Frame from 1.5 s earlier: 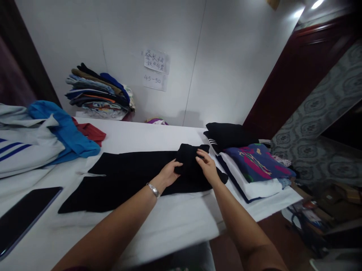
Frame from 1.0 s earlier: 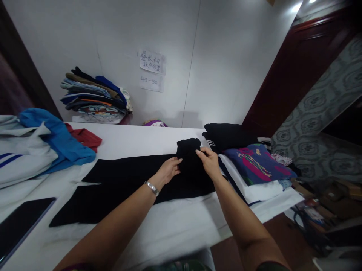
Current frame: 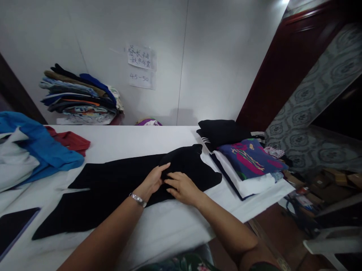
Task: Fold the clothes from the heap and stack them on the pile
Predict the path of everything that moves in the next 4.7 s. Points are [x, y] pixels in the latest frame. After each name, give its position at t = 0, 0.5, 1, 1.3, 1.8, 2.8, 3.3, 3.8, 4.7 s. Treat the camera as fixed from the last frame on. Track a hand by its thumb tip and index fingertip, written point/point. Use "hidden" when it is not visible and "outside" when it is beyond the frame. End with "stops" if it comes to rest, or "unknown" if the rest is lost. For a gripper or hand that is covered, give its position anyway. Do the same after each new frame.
black and white sweatshirt: [133, 184] [134, 181] [134, 181] [134, 182] [134, 182] [137, 185] [133, 184] [134, 184] [141, 183]
left hand: [170, 162]/[170, 165] [177, 159]/[177, 152] [177, 167]/[173, 161] [175, 168]/[173, 162] [174, 168]/[173, 162] [179, 168]/[177, 161] [177, 169]/[174, 163] stops
right hand: [169, 187]/[164, 181] [186, 185]/[186, 175] [186, 158]/[188, 149] [191, 157]/[196, 150] [188, 166]/[191, 157] [190, 167]/[190, 160] [211, 167]/[211, 166] [215, 170]/[213, 170] [184, 155]/[188, 150]

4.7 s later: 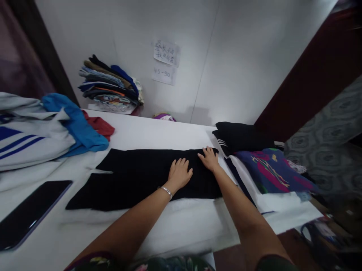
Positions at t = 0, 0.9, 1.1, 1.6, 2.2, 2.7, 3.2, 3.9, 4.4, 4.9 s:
black and white sweatshirt: [153, 175] [167, 177] [166, 179] [157, 178] [151, 179] [161, 179] [161, 179] [161, 180] [160, 180] [168, 179]
left hand: [189, 168]/[187, 161] [132, 173]/[134, 171] [125, 171]/[124, 165] [134, 174]/[133, 170] [172, 180]/[174, 168] [112, 167]/[103, 161] [104, 170]/[86, 169] [114, 181]/[112, 172] [90, 216]/[102, 194] [70, 213]/[96, 196]
right hand: [197, 154]/[201, 149] [192, 164]/[189, 159] [191, 164]/[189, 159] [174, 169]/[175, 160] [173, 170]/[174, 162] [174, 171]/[175, 162] [174, 171]/[175, 161] [168, 184]/[162, 180] [159, 207]/[153, 197] [176, 201]/[165, 199]

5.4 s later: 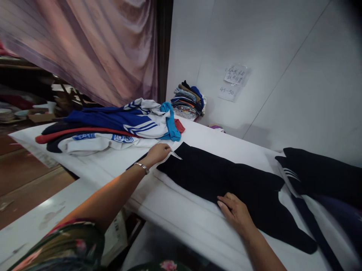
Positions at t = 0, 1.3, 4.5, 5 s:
black and white sweatshirt: [218, 181] [212, 178] [220, 173] [237, 186]
left hand: [170, 149]/[171, 151] [182, 144]/[175, 141] [210, 128]/[207, 125] unknown
right hand: [220, 202]/[215, 199] [220, 200]/[215, 197] [223, 179]/[228, 168] unknown

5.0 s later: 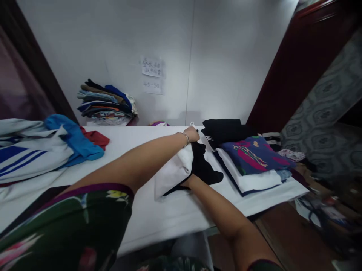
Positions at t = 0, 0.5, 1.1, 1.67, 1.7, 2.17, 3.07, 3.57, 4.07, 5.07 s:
black and white sweatshirt: [173, 171] [189, 173] [185, 168] [183, 170] [183, 170] [164, 176] [169, 177] stops

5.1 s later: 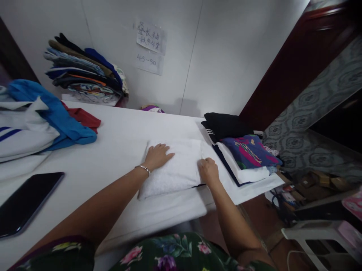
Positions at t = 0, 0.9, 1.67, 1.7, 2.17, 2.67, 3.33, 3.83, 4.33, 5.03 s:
left hand: [173, 153]/[170, 149] [171, 177]/[171, 161] [159, 177]/[152, 162] [157, 179]/[149, 164] [144, 198]/[149, 180] [150, 167]/[149, 161] [164, 147]/[159, 145] [154, 146]/[147, 145] [160, 161]/[157, 163] [160, 164]/[169, 170]
right hand: [199, 163]/[198, 158] [182, 150]/[186, 143] [184, 166]/[187, 157] [184, 166]/[187, 157] [184, 166]/[187, 157] [186, 167]/[189, 158] [183, 150]/[188, 141] [194, 158]/[196, 152] [204, 178]/[206, 169] [199, 177]/[185, 179]

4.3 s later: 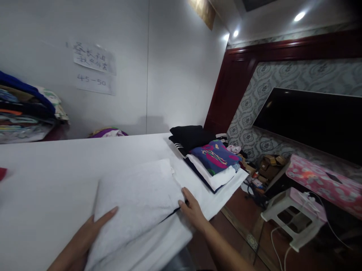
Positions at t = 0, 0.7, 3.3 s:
black and white sweatshirt: [137, 205] [137, 200] [217, 153]
left hand: [118, 204]/[116, 205] [116, 208]/[131, 210] [114, 234]/[107, 219]
right hand: [179, 202]/[180, 189] [170, 205]/[154, 214] [232, 153]/[236, 149]

